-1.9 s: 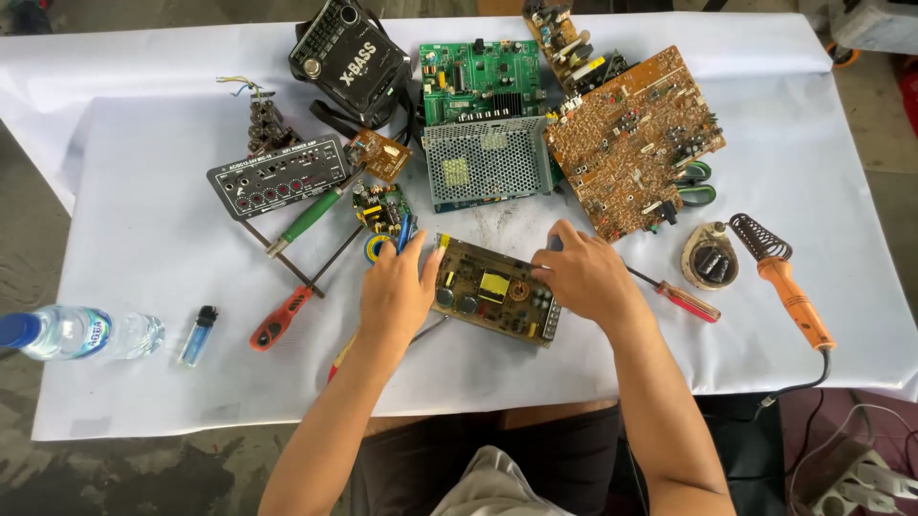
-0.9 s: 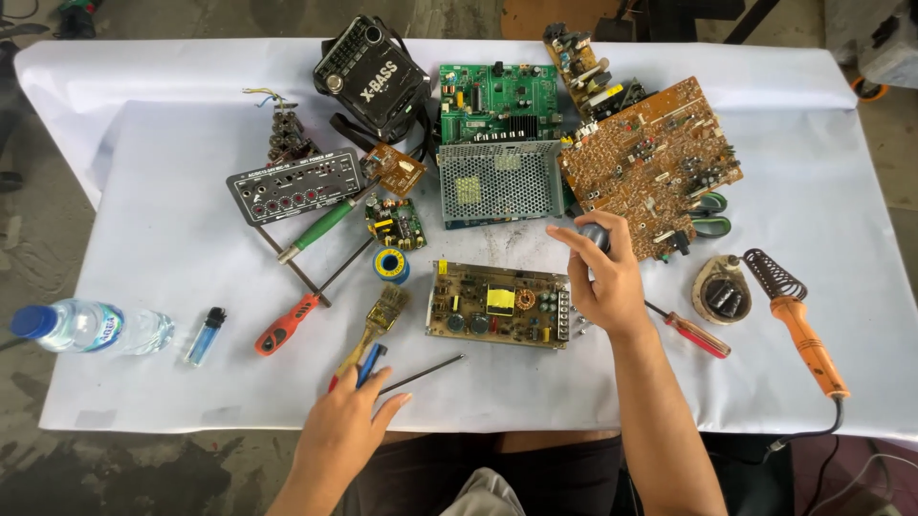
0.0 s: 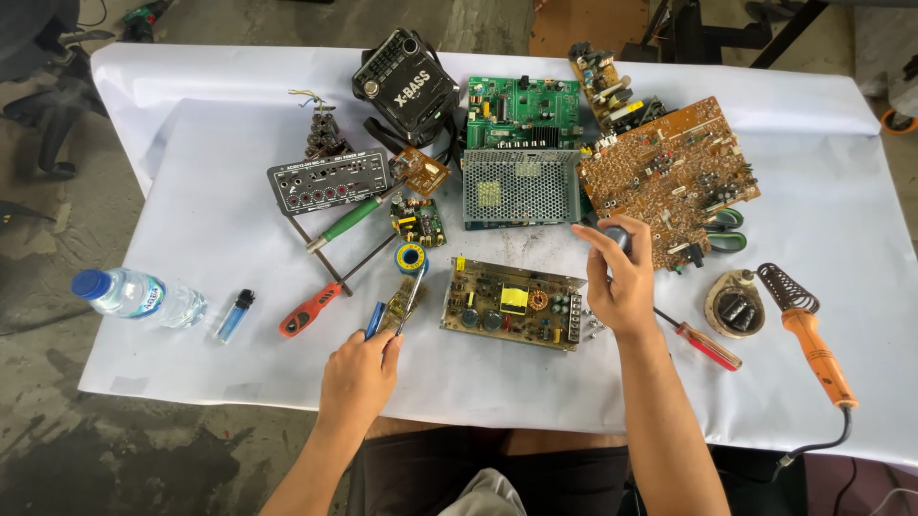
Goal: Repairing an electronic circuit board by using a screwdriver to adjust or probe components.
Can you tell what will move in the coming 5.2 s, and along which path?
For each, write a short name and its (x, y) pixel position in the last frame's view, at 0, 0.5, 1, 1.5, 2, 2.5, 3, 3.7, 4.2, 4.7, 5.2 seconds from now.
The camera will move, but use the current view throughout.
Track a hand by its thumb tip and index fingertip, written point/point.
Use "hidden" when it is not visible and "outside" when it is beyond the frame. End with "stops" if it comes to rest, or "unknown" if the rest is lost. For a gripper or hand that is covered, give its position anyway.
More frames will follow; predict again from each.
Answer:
blue and silver desoldering pump: (373, 327) (380, 321) (372, 300) (365, 278) (341, 329) stops
orange-handled screwdriver: (400, 324) (410, 323) (407, 338) (407, 338) (407, 338) (407, 338) (403, 334) (436, 271) (460, 231) (428, 238) (427, 241)
gray-blue-handled screwdriver: (612, 242) (614, 243) (611, 241) (600, 251) (596, 251) (586, 252) (558, 262) (555, 264) (554, 262) (534, 265) (509, 266)
left hand: (396, 342)/(394, 346) (404, 340)/(401, 334) (349, 318)/(360, 269) (362, 304)/(372, 280) (379, 306)/(372, 291) (423, 373)/(402, 353) (399, 353)/(392, 345) (454, 281)/(433, 232) (456, 206)/(465, 188) (416, 218)/(423, 195) (415, 224)/(425, 192)
right hand: (595, 244)/(576, 228) (594, 246)/(574, 229) (601, 246)/(575, 225) (595, 249)/(580, 217) (590, 250)/(576, 220) (577, 253)/(570, 223) (543, 270)/(532, 267) (533, 271)/(532, 272) (541, 269)/(535, 235) (514, 285)/(527, 236) (494, 274)/(505, 249)

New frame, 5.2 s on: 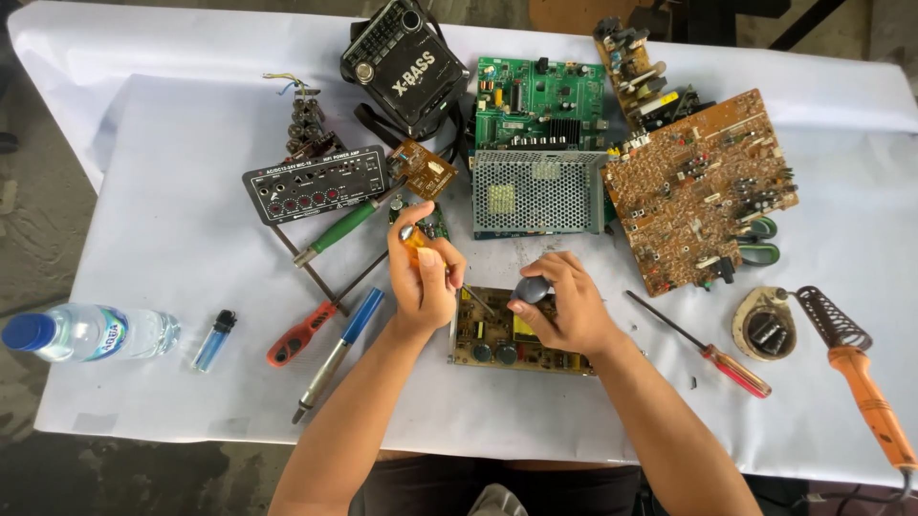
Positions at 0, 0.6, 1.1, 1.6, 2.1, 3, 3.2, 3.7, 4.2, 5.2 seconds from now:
orange-handled screwdriver: (442, 271) (430, 264) (443, 264) (444, 267) (446, 267) (456, 291) (460, 296) (459, 296) (461, 298) (452, 302)
gray-blue-handled screwdriver: (531, 291) (533, 285) (528, 289) (525, 297) (519, 293) (531, 299) (533, 300) (519, 308) (536, 295) (538, 296)
left hand: (427, 249)/(437, 209) (435, 260)/(439, 220) (453, 263)/(459, 226) (457, 261)/(465, 227) (461, 265)/(468, 230) (477, 296)/(480, 259) (481, 302)/(485, 264) (481, 300)/(485, 263) (483, 302)/(487, 266) (471, 305)/(469, 269)
right hand: (513, 299)/(526, 272) (514, 294)/(532, 267) (507, 296)/(520, 269) (506, 302)/(509, 276) (503, 302)/(502, 275) (511, 296)/(523, 289) (512, 298)/(524, 288) (501, 303)/(507, 296) (516, 295)/(528, 286) (526, 294)/(528, 286)

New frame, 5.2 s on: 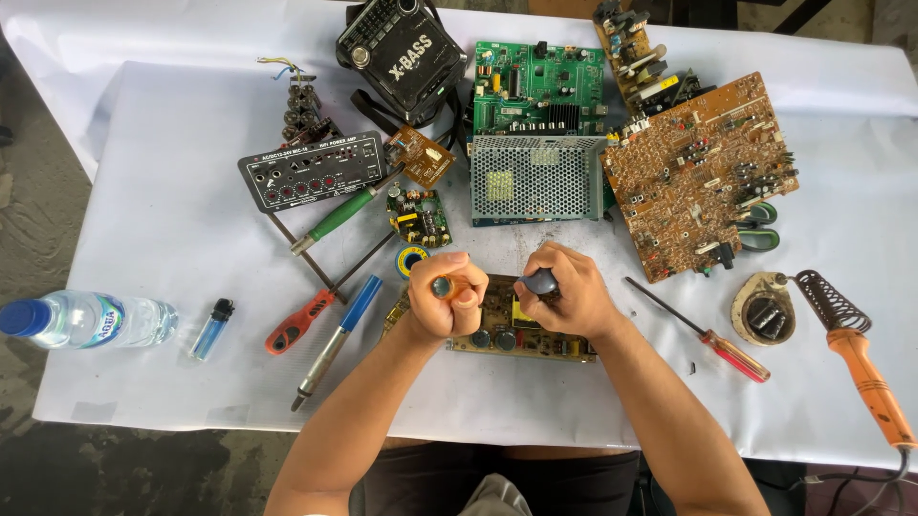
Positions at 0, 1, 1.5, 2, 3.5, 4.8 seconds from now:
left hand: (470, 294)/(469, 257) (469, 286)/(465, 247) (474, 297)/(472, 262) (475, 304)/(474, 272) (482, 301)/(483, 273) (461, 289)/(462, 260)

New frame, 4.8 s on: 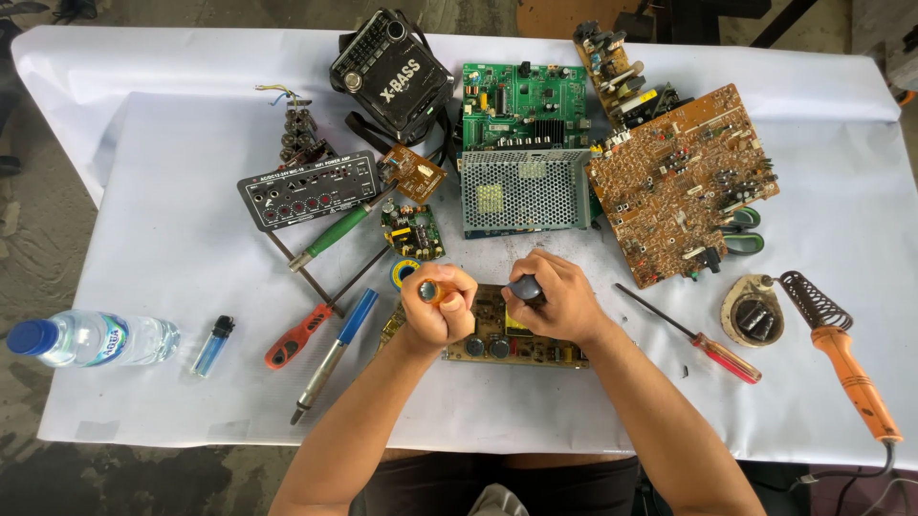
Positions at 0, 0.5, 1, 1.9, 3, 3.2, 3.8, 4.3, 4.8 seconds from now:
orange-handled screwdriver: (439, 295) (449, 286) (452, 288) (462, 289) (449, 295) (447, 295) (445, 294) (456, 304) (440, 299)
left hand: (453, 298)/(453, 271) (470, 282)/(454, 253) (474, 287)/(465, 252) (480, 284)/(477, 250) (463, 296)/(459, 265) (467, 297)/(461, 267) (463, 295)/(458, 266) (476, 307)/(464, 281) (458, 302)/(456, 283)
right hand: (507, 288)/(513, 279) (494, 292)/(496, 270) (497, 295)/(497, 274) (492, 300)/(489, 288) (514, 289)/(512, 279) stops

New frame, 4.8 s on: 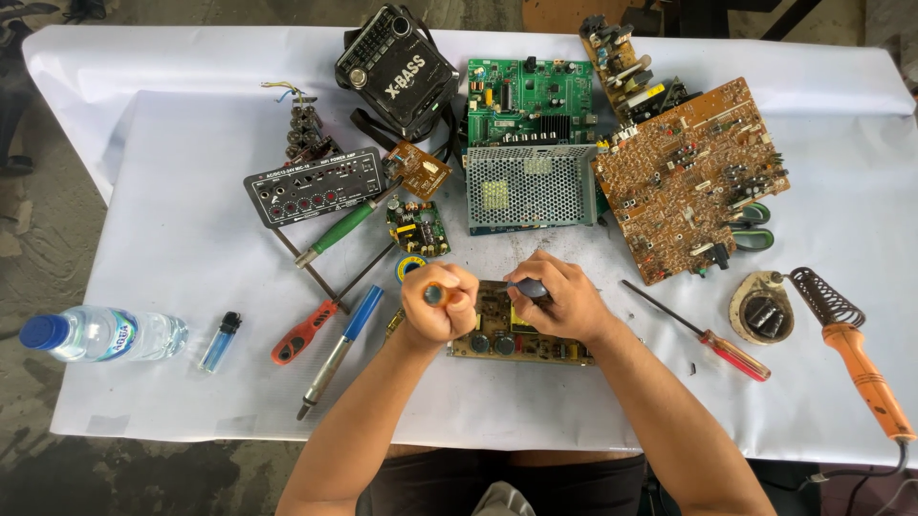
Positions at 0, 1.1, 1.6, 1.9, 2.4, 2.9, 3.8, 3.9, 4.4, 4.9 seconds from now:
orange-handled screwdriver: (445, 297) (466, 301) (468, 299) (467, 297) (465, 295) (455, 298) (466, 305) stops
left hand: (462, 300)/(460, 280) (487, 304)/(484, 287) (490, 304)/(486, 285) (487, 302)/(487, 282) (485, 301)/(487, 279) (474, 302)/(473, 278) (484, 310)/(486, 287) (484, 311)/(487, 288) (480, 304)/(479, 282) (482, 304)/(479, 281)

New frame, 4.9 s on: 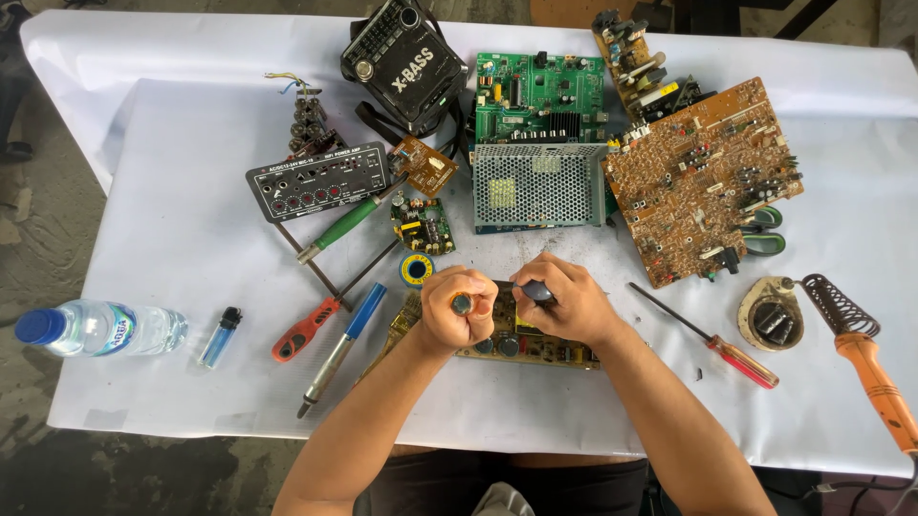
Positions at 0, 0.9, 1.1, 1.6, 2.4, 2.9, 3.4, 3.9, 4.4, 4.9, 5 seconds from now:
orange-handled screwdriver: (465, 305) (454, 299) (451, 292) (469, 298) (468, 291) (463, 277) (467, 275) (463, 268) (461, 277) (463, 283) (462, 287)
gray-blue-handled screwdriver: (534, 291) (534, 290) (534, 291) (533, 292) (531, 292) (531, 293) (538, 286) (559, 273) (578, 276) (554, 282) (551, 281)
left hand: (487, 306)/(484, 283) (472, 300)/(467, 273) (474, 295)/(467, 264) (492, 292)/(483, 262) (493, 278)/(485, 249) (465, 283)/(475, 244) (472, 278)/(475, 259) (464, 274)/(466, 254) (451, 284)/(458, 272) (469, 289)/(473, 269) (485, 287)/(476, 267)
right hand: (522, 289)/(521, 283) (522, 290)/(519, 281) (522, 290)/(520, 282) (518, 292)/(517, 283) (518, 293)/(514, 283) (518, 293)/(515, 284) (518, 292)/(527, 267) (538, 274)/(559, 252) (557, 273)/(563, 269) (537, 280)/(542, 279) (534, 282)/(539, 279)

